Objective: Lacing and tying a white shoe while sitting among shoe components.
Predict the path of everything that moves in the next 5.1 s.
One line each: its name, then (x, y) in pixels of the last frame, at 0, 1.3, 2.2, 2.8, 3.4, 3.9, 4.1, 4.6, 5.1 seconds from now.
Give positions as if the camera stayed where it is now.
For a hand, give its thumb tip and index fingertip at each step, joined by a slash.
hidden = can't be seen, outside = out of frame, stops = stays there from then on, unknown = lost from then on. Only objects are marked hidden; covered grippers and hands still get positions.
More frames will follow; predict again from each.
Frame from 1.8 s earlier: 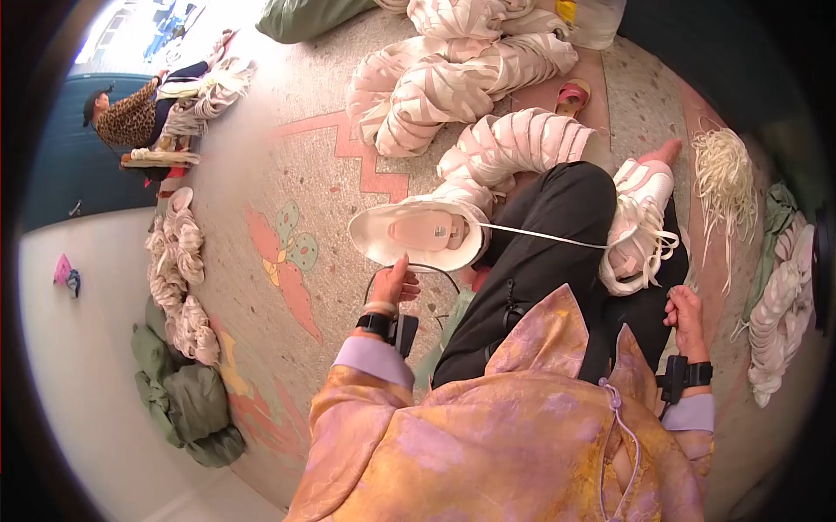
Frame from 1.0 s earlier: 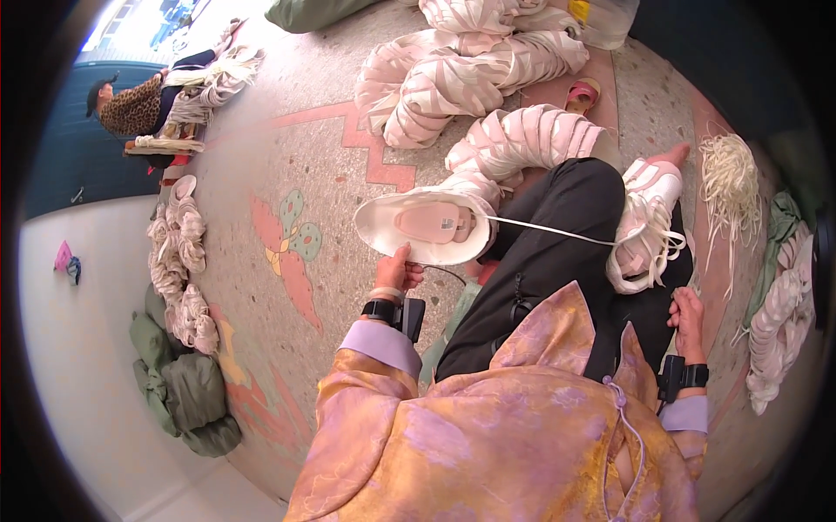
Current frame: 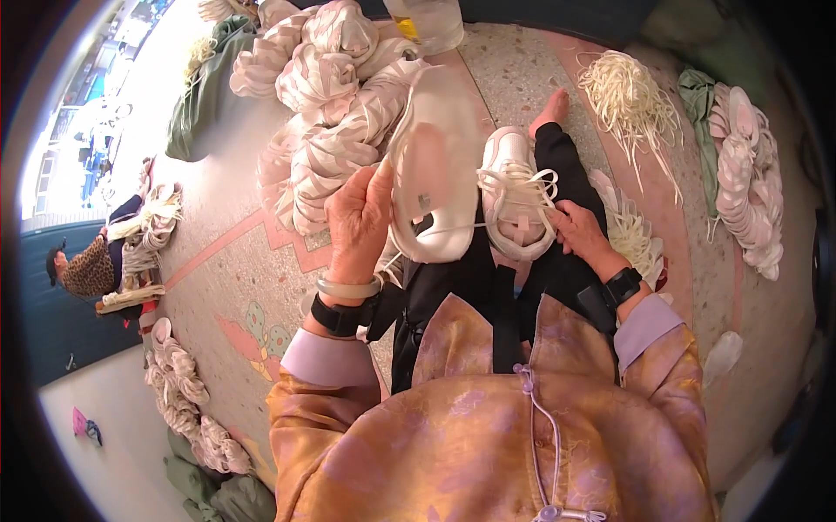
white shoe upper: (434, 167) (514, 192) (520, 194) (532, 200) (539, 197) (538, 196) (538, 195) (532, 197) (524, 199)
unlaced white shoe upper: hidden (401, 226) (401, 226) (420, 195) (410, 177) (349, 205) (337, 197) (358, 192) (358, 192)
left hand: (390, 174)/(393, 186) (519, 262)/(524, 249) (515, 281)/(521, 268) (488, 244)/(486, 230) (482, 235)/(469, 235) (436, 217)/(408, 226) (460, 180)/(425, 193) (518, 138)/(517, 130) (476, 140)/(482, 136)
right hand: (549, 211)/(555, 219) (562, 205)/(555, 205) (523, 158)/(541, 147) (544, 222)/(544, 207) (542, 224)/(560, 230) (526, 229)/(537, 235) (538, 201)/(550, 210) (540, 140)/(545, 146) (538, 143)/(535, 153)

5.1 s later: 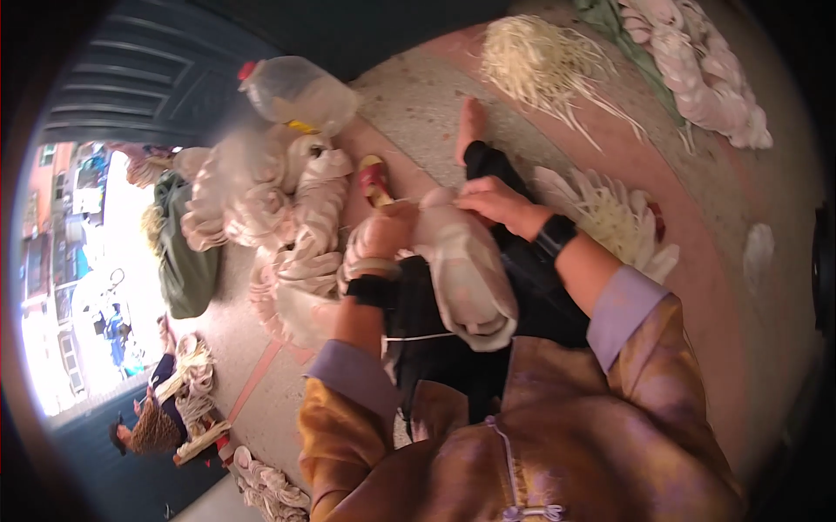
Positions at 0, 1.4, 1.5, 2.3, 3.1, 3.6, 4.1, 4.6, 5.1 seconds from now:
flat white shoelace: hidden (624, 359) (625, 357) (538, 302) (570, 320) (493, 307) (480, 256) (474, 255) (474, 250)
left hand: (406, 222)/(410, 214) (614, 409)/(642, 330) (618, 400)/(641, 334) (501, 347)/(499, 349) (476, 372)/(478, 375) (493, 319)/(484, 315) (465, 262)/(456, 255) stops
right hand: (458, 202)/(462, 211) (624, 360)/(619, 350) (629, 358)/(622, 343) (570, 262)/(556, 244) (667, 261)/(671, 262) (487, 323)/(487, 308) (499, 255)/(496, 251) (488, 260)/(491, 256) (488, 253)/(490, 250)

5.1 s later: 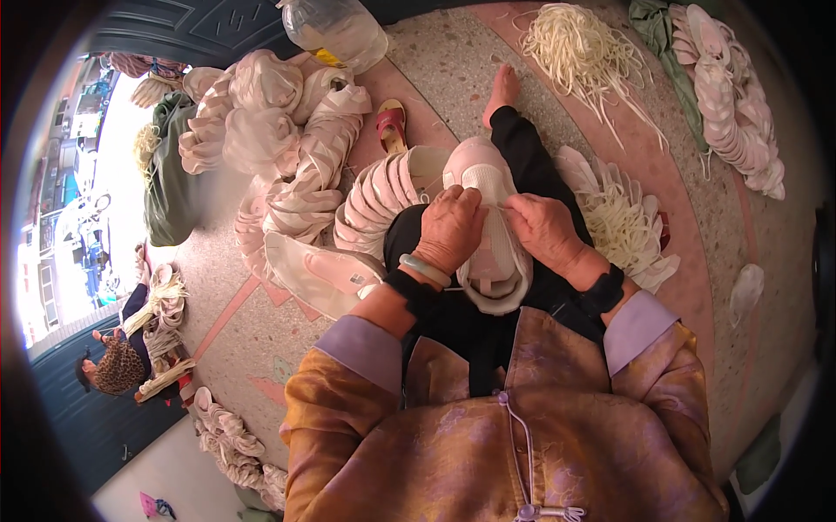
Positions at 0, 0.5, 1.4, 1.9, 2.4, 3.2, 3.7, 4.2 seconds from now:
flat white shoelace: (494, 206) (494, 206) (486, 208) (477, 208) (482, 206) (485, 201) (449, 203) (455, 207)
left hand: (481, 210)/(474, 205) (480, 209)/(473, 204) (474, 220)/(466, 209) (471, 223)/(460, 214) (472, 217)/(464, 208) (477, 207)/(470, 204) (301, 213)/(303, 218) (278, 262)/(272, 262)
right hand: (509, 211)/(511, 209) (510, 207)/(513, 208) (498, 209)/(503, 204) (488, 208)/(489, 205) (497, 202)/(497, 201) (487, 204)/(490, 206) (517, 271)/(524, 219) (521, 246)/(526, 213)

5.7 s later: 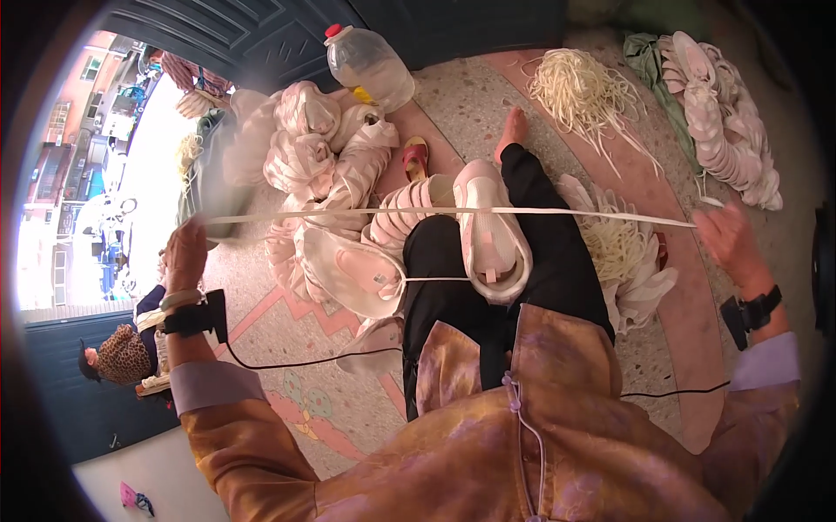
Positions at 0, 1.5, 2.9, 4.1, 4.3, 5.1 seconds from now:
left hand: (199, 224)/(202, 221) (72, 156)/(83, 156) (448, 230)/(452, 240) (461, 217)/(462, 227) (463, 218)/(460, 231) (477, 234)/(463, 207)

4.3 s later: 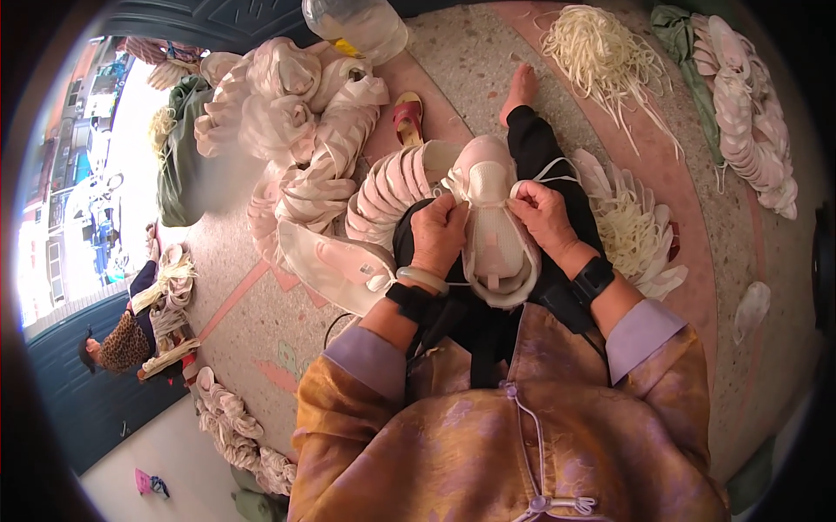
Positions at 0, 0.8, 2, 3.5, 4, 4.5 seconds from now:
flat white shoelace: (489, 204) (492, 204) (484, 206) (497, 216) (516, 210) (518, 191)
left hand: (465, 206)/(460, 222) (481, 230)/(466, 196) (466, 222)/(465, 211) (469, 220)/(474, 207) (475, 225)/(471, 218) (503, 213)/(494, 214)
right hand: (509, 203)/(516, 205) (517, 216)/(522, 205) (506, 219)/(506, 212) (568, 273)/(582, 280) (636, 296)/(639, 281) (514, 222)/(515, 207)

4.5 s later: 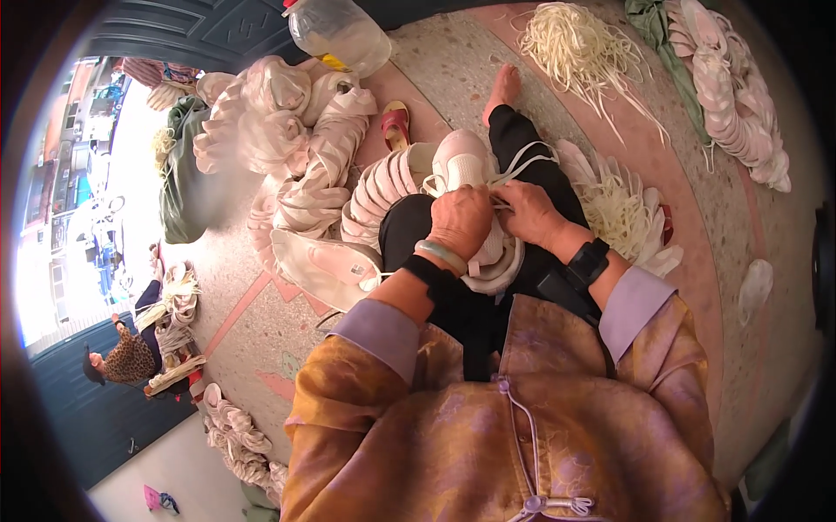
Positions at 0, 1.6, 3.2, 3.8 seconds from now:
flat white shoelace: (499, 180) (495, 200) (474, 192) (470, 195)
left hand: (485, 202)/(478, 203) (488, 209)/(473, 212) (435, 183)/(436, 168) (432, 178)/(445, 185)
right hand: (498, 210)/(498, 196) (505, 209)/(489, 190) (503, 188)/(500, 185) (518, 202)/(520, 193)

